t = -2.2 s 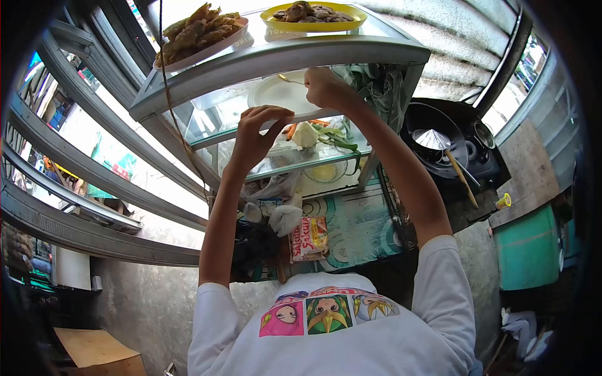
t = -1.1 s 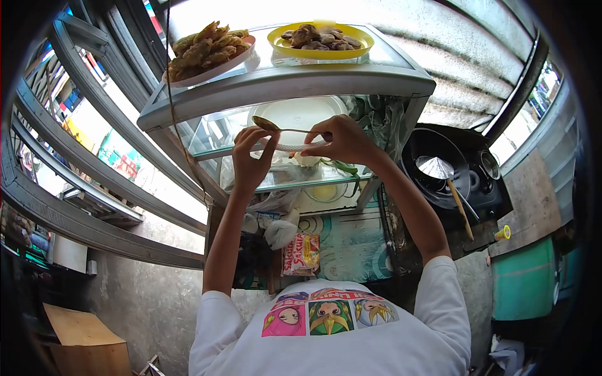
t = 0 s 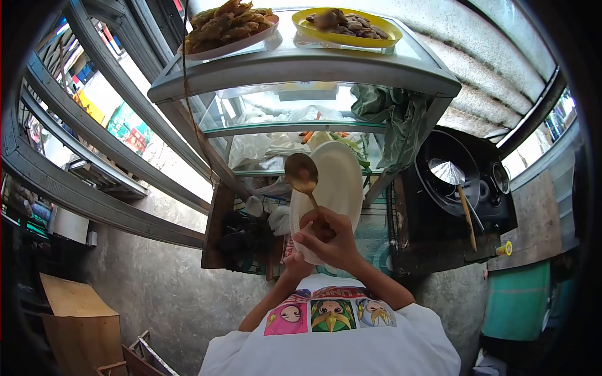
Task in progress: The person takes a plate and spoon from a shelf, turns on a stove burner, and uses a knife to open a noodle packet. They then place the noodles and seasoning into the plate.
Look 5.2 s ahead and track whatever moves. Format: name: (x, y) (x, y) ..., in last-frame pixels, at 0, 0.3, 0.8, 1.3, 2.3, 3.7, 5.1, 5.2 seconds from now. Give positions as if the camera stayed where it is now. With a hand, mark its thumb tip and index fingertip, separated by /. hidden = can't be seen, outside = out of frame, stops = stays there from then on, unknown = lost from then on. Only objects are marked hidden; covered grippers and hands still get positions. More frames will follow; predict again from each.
gold spoon: (309, 194) (335, 206) (363, 219) (360, 232) (357, 224) (306, 156) (322, 101) (322, 101)
white plastic plate: (324, 200) (333, 208) (332, 215) (325, 227) (318, 223) (318, 230) (333, 239) (338, 243)
white plastic plate: (328, 198) (337, 206) (338, 216) (331, 226) (338, 227) (311, 102) stops
left hand: (287, 254)/(313, 221) (305, 256)/(322, 228) (329, 267)/(324, 225) (329, 250)/(313, 209) (302, 241)/(286, 205) (285, 227)/(287, 219) (304, 243)/(302, 237) (307, 243)/(305, 238)
right hand: (295, 239)/(302, 227) (305, 239)/(314, 229) (331, 244)/(333, 236) (337, 251)/(336, 245) (351, 242)/(351, 236) (313, 129)/(323, 116) (362, 218)/(368, 211) (370, 233)/(377, 227)

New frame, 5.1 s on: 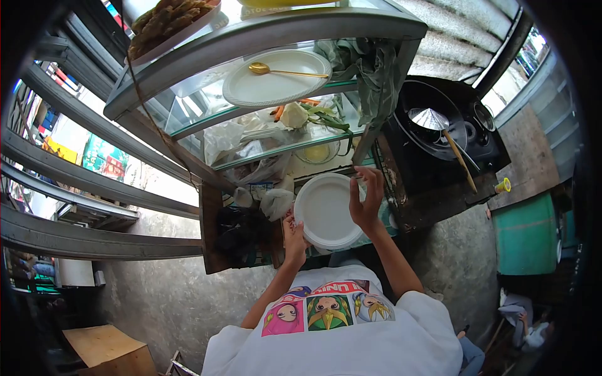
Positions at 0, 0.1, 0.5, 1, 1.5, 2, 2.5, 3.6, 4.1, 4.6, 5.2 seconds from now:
white plastic plate: (330, 211) (336, 213) (359, 217) (361, 211) stops
left hand: (302, 222)/(297, 216) (305, 221)/(301, 216) (337, 219)/(334, 217) (345, 223)/(337, 214) (366, 232)/(361, 224) (382, 255)/(382, 248) (436, 245)/(435, 240) (471, 205)/(470, 200) (477, 174)/(475, 158) stops
right hand: (354, 181)/(359, 172) (367, 196)/(372, 188) (382, 218)/(388, 209) (381, 237)/(379, 223) (377, 240)/(376, 227) (412, 251)/(412, 244) (467, 251)/(466, 247) (492, 171)/(492, 170) (491, 167)/(491, 167) (486, 169)/(487, 167) (489, 169)/(491, 164)

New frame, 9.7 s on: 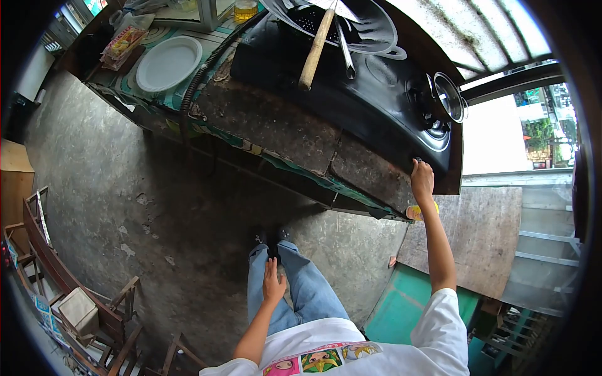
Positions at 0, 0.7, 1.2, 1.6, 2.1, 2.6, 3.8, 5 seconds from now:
right hand: (415, 160)/(418, 168) (417, 158)/(419, 168) (417, 159)/(418, 168) (428, 163)/(431, 178) (482, 147)/(476, 149) (467, 113)/(464, 119) (472, 123)/(467, 128) (414, 168)/(414, 170)

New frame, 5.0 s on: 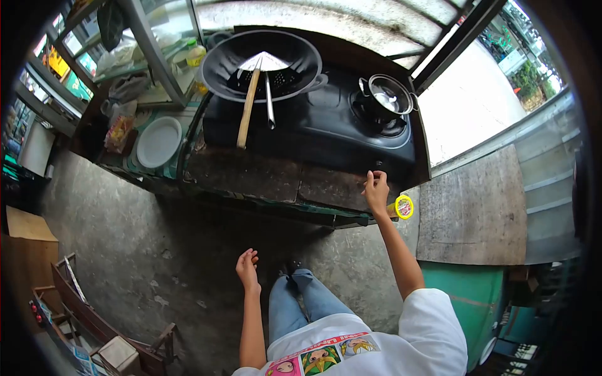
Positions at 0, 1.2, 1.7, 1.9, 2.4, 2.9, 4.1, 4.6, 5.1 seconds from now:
left hand: (248, 253)/(252, 250) (275, 298)/(278, 296) (275, 297)/(277, 295) unknown
right hand: (368, 172)/(372, 174) (371, 169)/(376, 167) (370, 169)/(374, 167) (370, 169)/(374, 166) (369, 175)/(376, 170) (424, 154)/(423, 161) (418, 112)/(417, 115) (424, 120)/(424, 131) (348, 183)/(346, 189)

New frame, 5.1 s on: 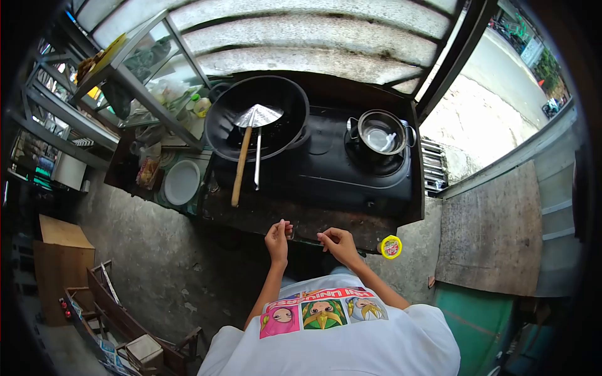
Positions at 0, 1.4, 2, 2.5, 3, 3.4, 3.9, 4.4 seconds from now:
wooden-handled knife: hidden (121, 187) (132, 181) (116, 164) (151, 173) (156, 173) (158, 168) (148, 169)
Sakura instant noodle packet: (148, 171) (148, 171) (148, 171) (148, 171) (149, 176) (159, 176) (159, 161) (163, 168)
left hand: (281, 222)/(288, 224) (125, 200)/(127, 200) (135, 190)/(134, 189) (112, 182)/(115, 181) (143, 161)/(147, 159) (152, 160)/(154, 159) (143, 157)/(143, 157) (148, 167)/(148, 168)
right hand: (320, 235)/(320, 238) (149, 195)/(152, 199) (132, 184)/(134, 192) (116, 178)/(120, 183) (154, 178)/(155, 182) (159, 189)/(162, 192) (163, 180)/(166, 186) (153, 180)/(157, 185)

